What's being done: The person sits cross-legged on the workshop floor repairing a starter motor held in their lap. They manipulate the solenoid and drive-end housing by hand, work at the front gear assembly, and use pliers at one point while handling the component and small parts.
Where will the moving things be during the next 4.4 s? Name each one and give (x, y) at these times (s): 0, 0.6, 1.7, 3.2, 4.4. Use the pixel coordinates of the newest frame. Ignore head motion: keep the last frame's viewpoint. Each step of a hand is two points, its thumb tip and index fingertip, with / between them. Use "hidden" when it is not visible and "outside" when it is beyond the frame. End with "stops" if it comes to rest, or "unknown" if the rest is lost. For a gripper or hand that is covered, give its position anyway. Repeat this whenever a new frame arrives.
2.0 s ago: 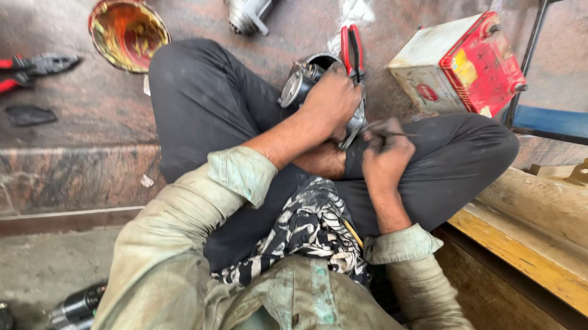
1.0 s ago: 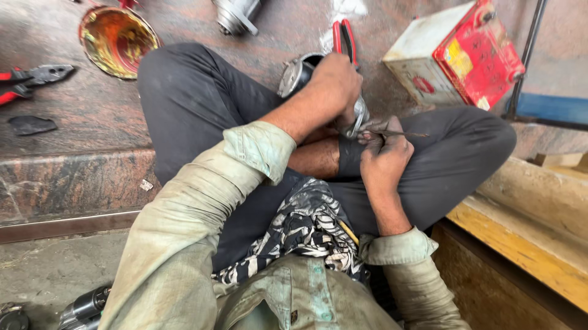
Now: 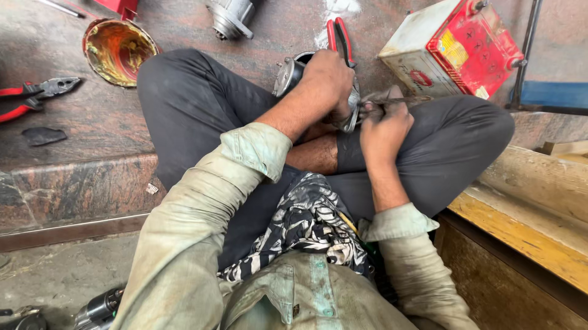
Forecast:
flat metal file with sandpaper: (393, 101) (384, 93) (385, 108) (385, 101) (384, 97)
left hand: (333, 110)/(331, 93) (333, 105)/(335, 90) (338, 105)/(339, 92) (331, 107)/(333, 94) (349, 99)/(343, 88)
right hand: (374, 115)/(386, 109) (373, 105)/(378, 102) (371, 114)/(370, 113) (369, 113)/(367, 107) (375, 111)/(384, 106)

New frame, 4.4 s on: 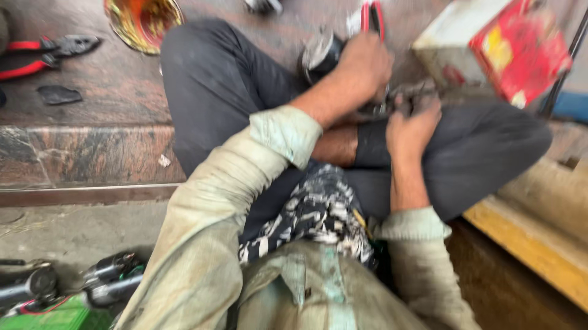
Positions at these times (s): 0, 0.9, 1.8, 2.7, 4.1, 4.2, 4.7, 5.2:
black and silver starter motor: (342, 66) (345, 71) (347, 47) (350, 48) (352, 50) (352, 48) (354, 46) (357, 44)
flat metal file with sandpaper: (413, 92) (434, 91) (440, 12) (423, 49) (441, 24) (425, 44) (430, 54) (415, 65)
left hand: (375, 90)/(370, 77) (339, 93)/(342, 65) (377, 55)/(361, 37) (381, 53)/(365, 38) (384, 52)/(367, 35) (385, 53)/(368, 37) (385, 45)/(369, 32) (382, 31)/(375, 29)
right hand: (402, 105)/(412, 102) (407, 86)/(409, 84) (413, 32)/(426, 22) (409, 57)/(412, 53) (409, 47)/(429, 33) (409, 50)/(440, 22) (412, 68)/(414, 55) (400, 77)/(406, 66)

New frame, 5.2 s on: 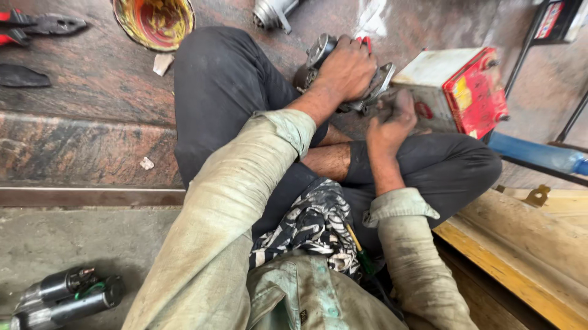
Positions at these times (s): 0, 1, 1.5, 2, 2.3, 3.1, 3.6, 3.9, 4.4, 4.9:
black and silver starter motor: (347, 73) (340, 73) (339, 75) (339, 82) (334, 76) (353, 72) (355, 77) (352, 73) (344, 66) (348, 72)
flat metal file with sandpaper: (397, 99) (407, 91) (410, 90) (416, 89) (407, 89) (407, 81) (404, 103) (360, 113) (336, 112) (329, 95)
left hand: (371, 66)/(364, 63) (379, 62)/(360, 53) (375, 63)/(357, 52) (351, 42)/(335, 36) (340, 24)/(314, 37) (374, 52)/(377, 35) (373, 91)/(380, 57) (354, 90)/(370, 46) (334, 76)/(356, 39) (336, 84)/(357, 43)
right hand: (383, 107)/(390, 98) (390, 85)/(406, 69) (391, 85)/(413, 71) (392, 82)/(391, 82) (387, 87)/(386, 87) (381, 90)/(375, 86) (398, 106)/(396, 98) (359, 101)/(346, 95) (340, 96)/(342, 91) (330, 86)/(327, 94)

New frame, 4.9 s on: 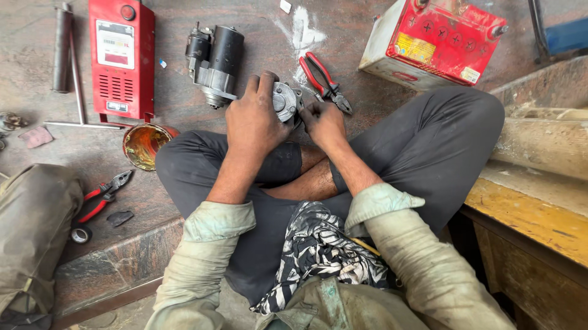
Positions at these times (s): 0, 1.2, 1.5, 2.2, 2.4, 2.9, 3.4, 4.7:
black and silver starter motor: (283, 103) (282, 110) (285, 116) (281, 103) stops
left hand: (283, 116)/(271, 80) (287, 127)/(278, 88) (289, 130)/(282, 91) (287, 114)/(274, 80) (289, 118)/(274, 84) (292, 121)/(278, 88) (290, 116)/(274, 85) (287, 116)/(273, 85)
right hand: (301, 108)/(307, 114) (301, 97)/(305, 105) (308, 105)/(311, 109) (304, 108)/(296, 90) (301, 109)/(297, 98) (303, 104)/(301, 88) (300, 108)/(295, 91) (297, 111)/(291, 89)

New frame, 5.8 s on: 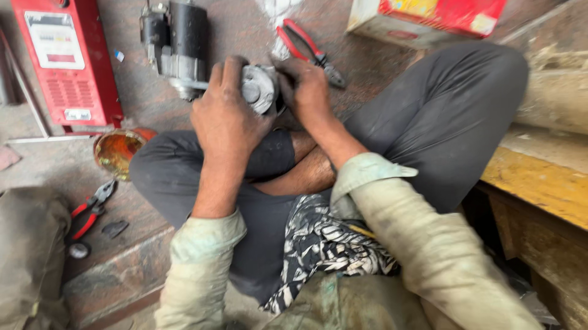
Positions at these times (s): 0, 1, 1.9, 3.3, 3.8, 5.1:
black and silver starter motor: (257, 90) (259, 93) (259, 96) (263, 110) stops
left hand: (273, 98)/(245, 66) (272, 105)/(249, 68) (272, 112)/(248, 70) (269, 121)/(260, 81) (266, 124)/(259, 81) (266, 123)/(265, 80)
right hand: (285, 84)/(281, 72) (288, 91)/(294, 85) (282, 90)/(289, 87) (286, 89)/(290, 93) (281, 94)/(285, 95) (289, 96)/(296, 97)

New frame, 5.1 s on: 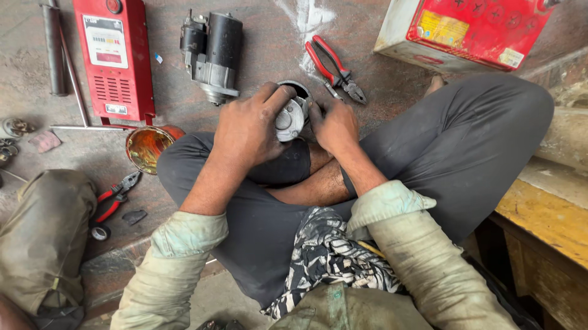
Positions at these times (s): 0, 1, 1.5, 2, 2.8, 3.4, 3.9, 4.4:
black and silver starter motor: (288, 118) (288, 114) (282, 92) (281, 88) (290, 92) (279, 84) (279, 90) (277, 93)
flat metal file with sandpaper: hidden hidden (340, 109) (351, 122) (320, 99) hidden hidden hidden
left hand: (288, 133)/(291, 92) (290, 131)/(285, 89) (294, 108)/(268, 70) (297, 99)/(270, 63) (303, 101)/(273, 68) (313, 96)/(279, 66) (301, 82)/(279, 70) (301, 83)/(281, 73)
right hand: (312, 107)/(319, 109) (309, 97)/(320, 101) (333, 89)/(339, 81) (335, 110)/(339, 104) (317, 82)/(319, 64) (307, 90)/(304, 79) stops

